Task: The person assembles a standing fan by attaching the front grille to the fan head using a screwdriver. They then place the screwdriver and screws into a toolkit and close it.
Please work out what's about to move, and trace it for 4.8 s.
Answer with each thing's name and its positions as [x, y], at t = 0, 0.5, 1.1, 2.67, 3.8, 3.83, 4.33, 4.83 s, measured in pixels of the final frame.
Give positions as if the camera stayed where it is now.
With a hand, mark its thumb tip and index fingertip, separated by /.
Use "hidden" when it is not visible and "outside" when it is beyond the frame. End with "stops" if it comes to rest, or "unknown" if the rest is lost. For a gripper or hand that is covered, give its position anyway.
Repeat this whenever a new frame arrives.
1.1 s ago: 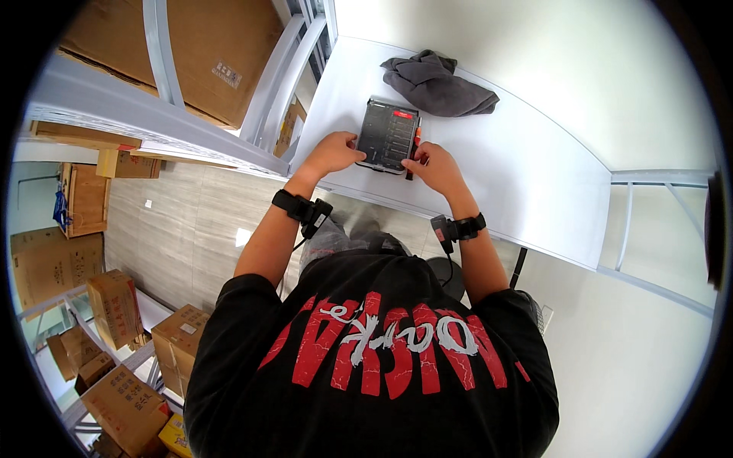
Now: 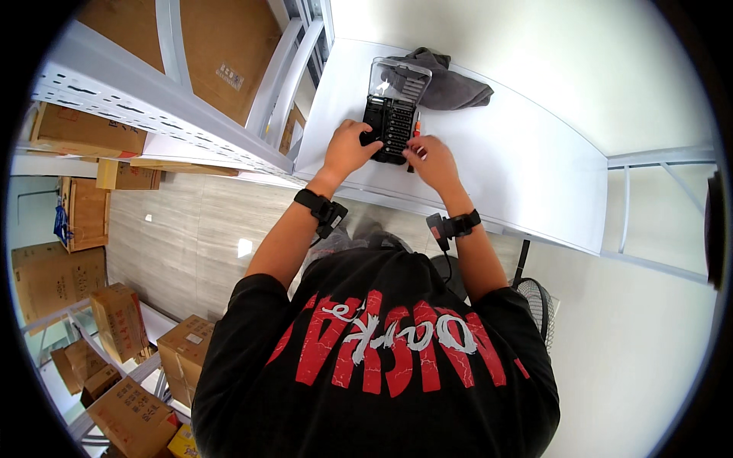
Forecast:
thin black tool shaft: hidden hidden [355, 123] [374, 135] [369, 136] [369, 135] hidden hidden
left hand: [375, 145]/[368, 129] [377, 146]/[369, 140] [350, 126]/[347, 125] [373, 146]/[368, 135] [373, 145]/[376, 130] [373, 145]/[377, 128] [374, 144]/[378, 124] [344, 132]/[348, 119]
right hand: [407, 151]/[413, 139] [412, 95]/[425, 71] [415, 98]/[422, 93] [413, 100]/[421, 95] [413, 102]/[420, 97] [413, 102]/[420, 97] [412, 102]/[419, 97] [405, 131]/[411, 119]

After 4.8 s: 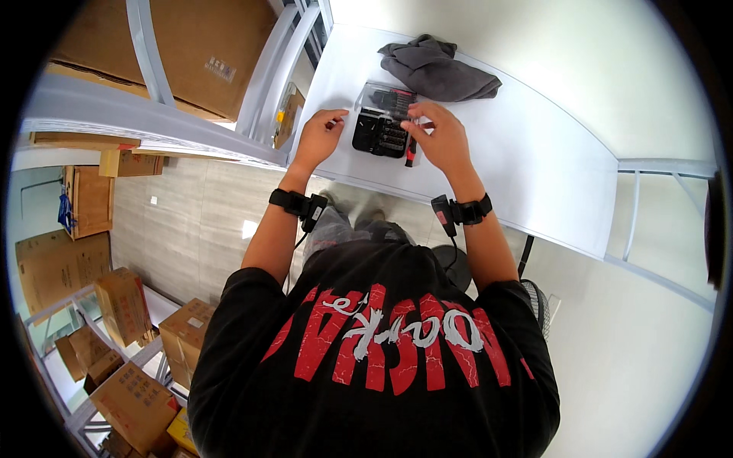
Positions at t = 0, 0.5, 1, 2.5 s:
left hand: [342, 123]/[346, 109] [364, 138]/[353, 116] [366, 145]/[361, 124] [343, 142]/[344, 132]
right hand: [405, 125]/[412, 112] [396, 158]/[401, 149] [394, 159]/[398, 154] [431, 153]/[430, 141]

